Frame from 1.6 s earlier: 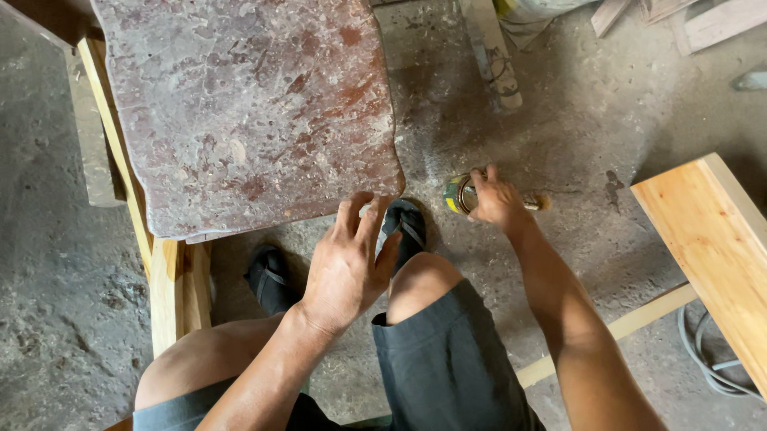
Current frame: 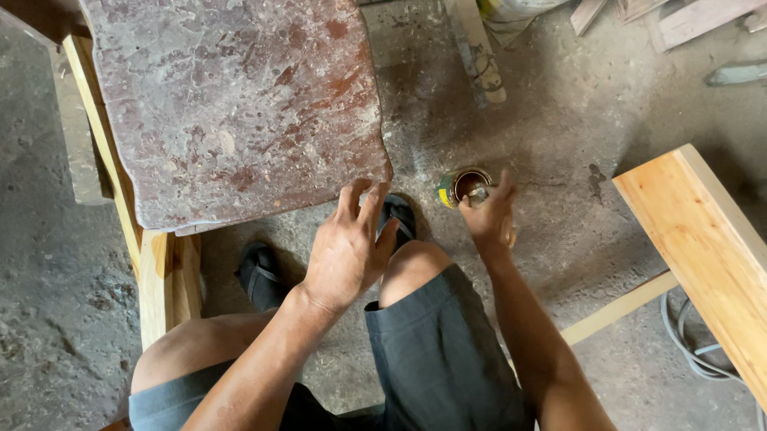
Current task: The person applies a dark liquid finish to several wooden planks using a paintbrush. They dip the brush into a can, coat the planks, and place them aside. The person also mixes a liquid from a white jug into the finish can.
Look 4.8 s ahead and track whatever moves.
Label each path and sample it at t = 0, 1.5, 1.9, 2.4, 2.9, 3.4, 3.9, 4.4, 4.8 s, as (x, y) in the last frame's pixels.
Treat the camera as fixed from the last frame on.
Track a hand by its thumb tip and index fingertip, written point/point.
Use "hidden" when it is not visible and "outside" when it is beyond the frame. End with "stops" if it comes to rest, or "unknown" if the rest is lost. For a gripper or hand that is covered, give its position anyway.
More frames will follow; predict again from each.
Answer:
curved wooden plank: (155, 287) (218, 244) (204, 221) (160, 147) (236, 107) (239, 124) (223, 143) (213, 130) (210, 127)
yellow-handled paintbrush: hidden hidden (505, 129) (482, 156) (555, 133) (504, 0) (192, 236) (208, 71) (222, 16)
round metal can lid: (479, 194) hidden (458, 199) (458, 199) (458, 199) hidden hidden hidden hidden
left hand: (394, 222)/(381, 178) (237, 299)/(220, 302) (53, 424)/(54, 421) (153, 261)/(139, 267) (221, 229)/(223, 217) (236, 215)/(244, 218) (216, 226)/(221, 228) (213, 228)/(216, 231) (201, 223)/(205, 227)
right hand: (467, 199)/(512, 172) (494, 35)/(506, 19) (495, 130)/(496, 126) (467, 148)/(474, 146) (569, 128)/(586, 125) (510, 22)/outside (188, 215)/(171, 204) (212, 86)/(210, 78) (219, 13)/outside

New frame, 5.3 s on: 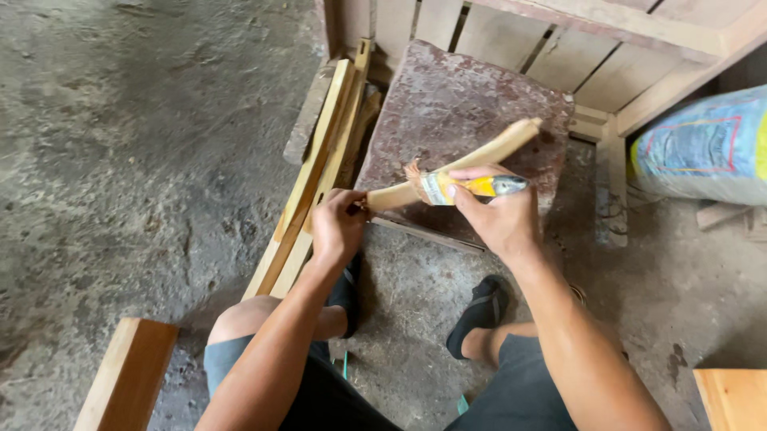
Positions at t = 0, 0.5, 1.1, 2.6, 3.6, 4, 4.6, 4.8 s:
yellow-handled paintbrush: (465, 187) (456, 189) (434, 208) (568, 109) (551, 112) (506, 138) (410, 190) (433, 178)
left hand: (365, 211)/(363, 195) (377, 218)/(371, 199) (376, 216)/(369, 198) (366, 212)/(364, 198) (371, 206)/(369, 186) (363, 195)/(369, 204) (361, 207)/(366, 215) (359, 210)/(369, 217)
right hand: (457, 194)/(458, 182) (434, 198)/(437, 189) (421, 201)/(423, 191) (537, 110)/(535, 114) (532, 122)/(535, 119) (485, 138)/(489, 138) (412, 187)/(412, 179) (423, 180)/(424, 174)

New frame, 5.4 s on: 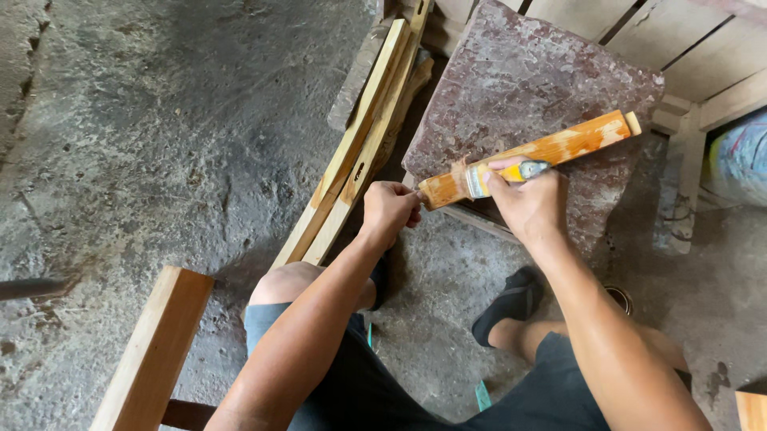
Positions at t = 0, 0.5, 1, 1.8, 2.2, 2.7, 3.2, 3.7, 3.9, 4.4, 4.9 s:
curved wooden plank: (530, 154) (527, 149) (527, 144) (522, 138) (502, 152) (505, 153) (510, 150) (502, 155) (506, 147) (502, 153) (512, 145)
yellow-handled paintbrush: (499, 176) (496, 174) (503, 166) (497, 159) (601, 130) (524, 149) (476, 177) (585, 146) (618, 128) (574, 140) (527, 146)
left hand: (420, 191)/(418, 203) (416, 195)/(418, 203) (420, 190)/(418, 198) (417, 182)/(414, 198) (410, 185)/(405, 201) (411, 182)/(408, 194) (412, 183)/(408, 194) (409, 182)/(403, 194) (411, 179)/(405, 191) (412, 178)/(408, 184) (416, 176)/(417, 185)
right hand: (483, 179)/(486, 170) (478, 178)/(479, 170) (495, 165)/(500, 157) (476, 163)/(475, 158) (583, 125)/(586, 127) (504, 148)/(501, 149) (486, 170)/(484, 165) (557, 146)/(563, 154) (607, 132)/(611, 129) (568, 139)/(568, 132) (514, 149)/(520, 139)

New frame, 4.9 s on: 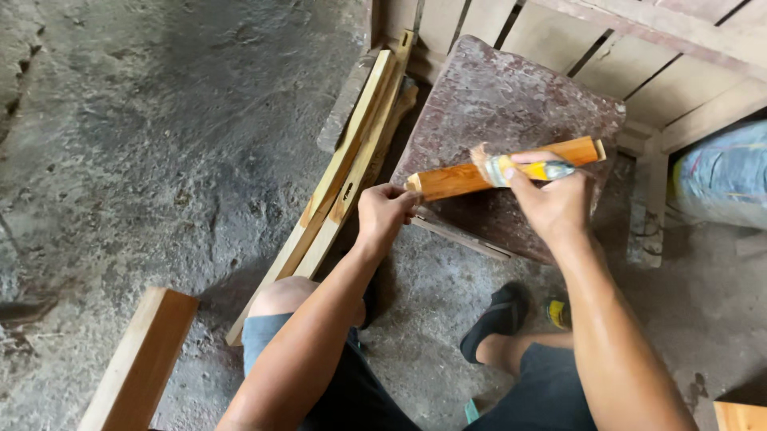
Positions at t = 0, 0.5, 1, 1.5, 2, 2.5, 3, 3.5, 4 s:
curved wooden plank: (506, 168) (509, 177) (517, 179) (522, 186) (503, 177) (511, 183) (504, 191) (510, 195) (509, 186)
yellow-handled paintbrush: (521, 169) (534, 176) (493, 185) (507, 184) (513, 161) (477, 207) (544, 191) (539, 197) (491, 188)
left hand: (413, 193)/(413, 201) (421, 197)/(415, 194) (419, 209)/(419, 200) (423, 217)/(426, 208) (410, 212)/(407, 206) (416, 213)/(412, 211) (412, 215)/(407, 212) (418, 219)/(415, 213) (411, 214)/(412, 219)
right hand: (509, 172)/(515, 162) (514, 177)/(518, 165) (494, 181)/(494, 172) (492, 187)/(490, 180) (504, 164)/(505, 169) (487, 207)/(486, 195) (535, 200)/(531, 193) (529, 202)/(529, 191) (485, 190)/(488, 181)

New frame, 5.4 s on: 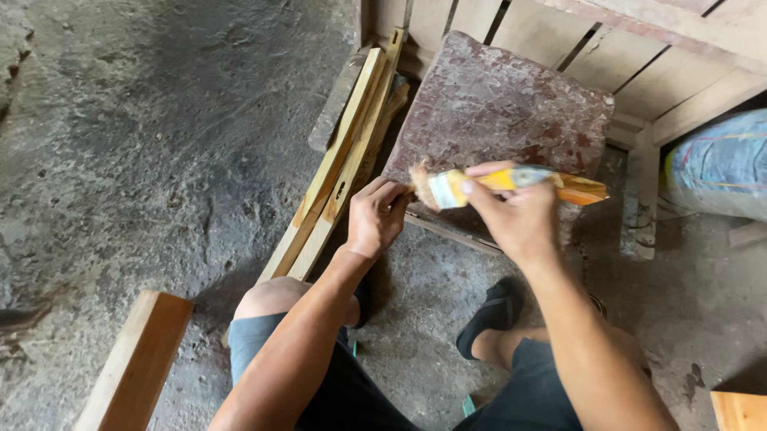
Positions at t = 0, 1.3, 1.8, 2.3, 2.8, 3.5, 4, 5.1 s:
curved wooden plank: (506, 183) (481, 169) (478, 169) (496, 150) (482, 134) (475, 135) (476, 133) (465, 144)
yellow-handled paintbrush: (482, 183) (542, 148) (517, 162) (476, 170) (436, 190) (412, 203) (410, 205) (484, 157)
left hand: (408, 196)/(407, 190) (372, 190)/(369, 202) (367, 199)/(367, 192) (393, 198)/(392, 200) (398, 196)/(398, 207) (394, 197)/(395, 206) (380, 195)/(389, 195) (380, 188)/(386, 203)
right hand: (475, 188)/(478, 177) (530, 147)/(532, 149) (504, 158)/(511, 153) (470, 172)/(475, 163) (438, 185)/(441, 175) (413, 198)/(417, 190) (415, 210)/(417, 202) (467, 162)/(471, 157)

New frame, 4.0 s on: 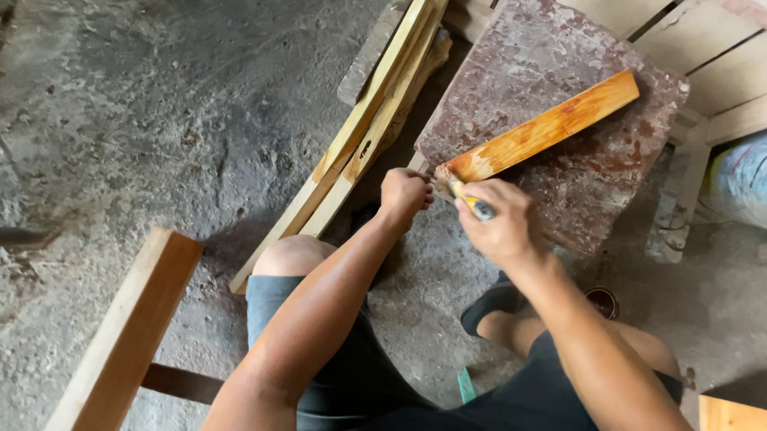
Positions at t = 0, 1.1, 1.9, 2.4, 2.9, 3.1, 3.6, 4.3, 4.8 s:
curved wooden plank: (537, 134) (525, 144) (504, 147) (512, 154) (704, 77) (714, 125) (670, 197) (587, 218) (665, 230)
yellow-handled paintbrush: (464, 195) (551, 157) (529, 182) (591, 169) outside outside (732, 314) (701, 277) (618, 202)
left hand: (423, 184)/(431, 185) (425, 177)/(428, 192) (394, 175)/(398, 189) (383, 168)/(385, 172) outside/(721, 13) (758, 25)/(748, 37) (638, 141)/(635, 146) (513, 185)/(511, 187) (496, 252)/(499, 244)
right hand: (468, 202)/(472, 194) (531, 160)/(537, 156) (522, 188)/(533, 182) (587, 169)/(594, 169) outside outside (735, 301)/(741, 302) (697, 266)/(705, 267) (613, 196)/(616, 199)

